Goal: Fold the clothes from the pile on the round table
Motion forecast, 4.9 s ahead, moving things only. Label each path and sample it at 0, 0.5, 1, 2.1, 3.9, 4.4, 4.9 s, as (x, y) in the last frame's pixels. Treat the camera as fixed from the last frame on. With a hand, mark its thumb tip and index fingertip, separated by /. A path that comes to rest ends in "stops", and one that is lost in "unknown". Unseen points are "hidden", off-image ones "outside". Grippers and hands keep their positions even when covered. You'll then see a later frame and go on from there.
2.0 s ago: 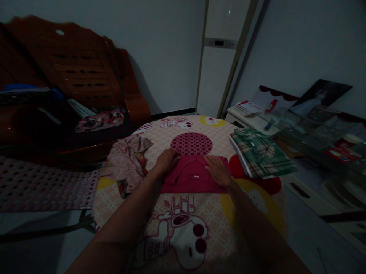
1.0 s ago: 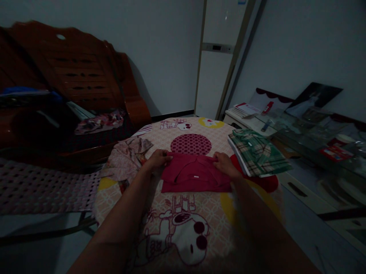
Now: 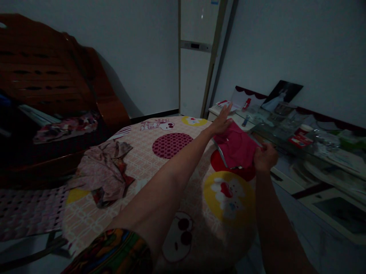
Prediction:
pink and red floral shirt: (104, 170) (104, 170) (96, 169) (150, 161) (172, 161) (172, 154) (173, 157)
left hand: (231, 122)/(235, 108) (170, 149)/(174, 144) (121, 156)/(121, 154) (169, 160)/(174, 154) (178, 177)/(176, 174) (158, 148)/(161, 146) (151, 166)/(154, 160)
right hand: (257, 147)/(259, 144) (194, 156)/(192, 155) (188, 159)/(185, 160) (194, 151)/(194, 151) unknown

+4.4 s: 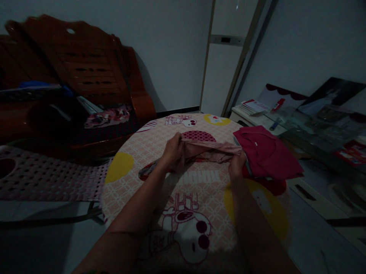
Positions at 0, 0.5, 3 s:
left hand: (182, 143)/(185, 142) (173, 160)/(177, 154) (176, 145)/(178, 139)

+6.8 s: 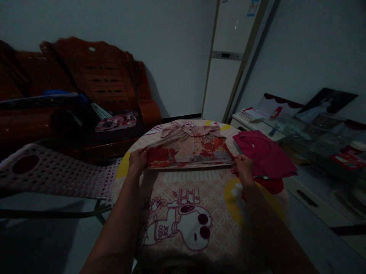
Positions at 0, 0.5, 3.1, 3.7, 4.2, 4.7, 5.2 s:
pink and red floral shirt: (190, 147) (191, 154) (192, 160) (190, 159) stops
left hand: (146, 153)/(148, 151) (143, 165)/(145, 167) (168, 132)/(171, 131) (199, 144)/(200, 144) (209, 153)/(211, 145) (209, 163)/(210, 155) (209, 163)/(211, 156)
right hand: (234, 159)/(233, 158) (239, 175)/(239, 174) (210, 164)/(209, 168) (210, 165)/(208, 167) (223, 159)/(220, 161) (227, 145)/(225, 147) (228, 141)/(228, 142)

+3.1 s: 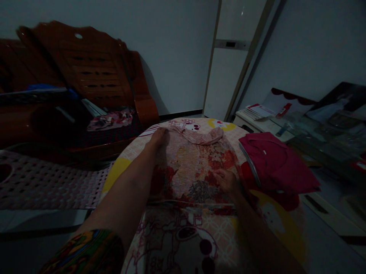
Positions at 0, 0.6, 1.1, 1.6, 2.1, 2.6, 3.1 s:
left hand: (166, 133)/(170, 132) (201, 147)/(202, 147) (213, 159)/(215, 150) (213, 170)/(214, 160) (213, 171)/(214, 161) (191, 162)/(194, 159) (149, 162)/(146, 161)
right hand: (214, 173)/(213, 177) (214, 173)/(212, 176) (229, 167)/(226, 168) (233, 149)/(231, 151) (234, 144)/(233, 144) (206, 175)/(203, 178) (166, 188)/(161, 188)

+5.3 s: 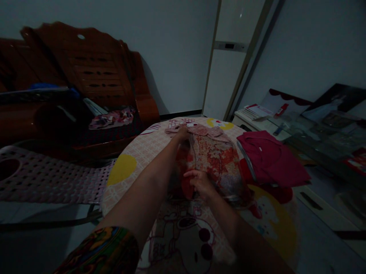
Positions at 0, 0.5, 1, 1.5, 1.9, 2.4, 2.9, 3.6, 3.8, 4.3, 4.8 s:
right hand: (190, 185)/(183, 177) (191, 188)/(185, 176) (185, 189)/(182, 178) (193, 176)/(191, 171) (196, 172)/(195, 168) (195, 193)/(194, 194) (195, 195)/(196, 195) (225, 170)/(225, 172) (247, 172)/(243, 173) (244, 174)/(245, 173) (238, 170)/(237, 170)

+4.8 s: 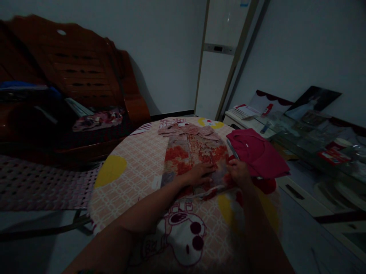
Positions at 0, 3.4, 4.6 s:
pink and red floral shirt: (197, 158) (190, 159) (190, 158)
left hand: (213, 181)/(217, 171) (211, 185)/(211, 191) (204, 167)/(203, 168)
right hand: (227, 166)/(226, 166) (203, 131)/(200, 128) (217, 174)/(216, 174)

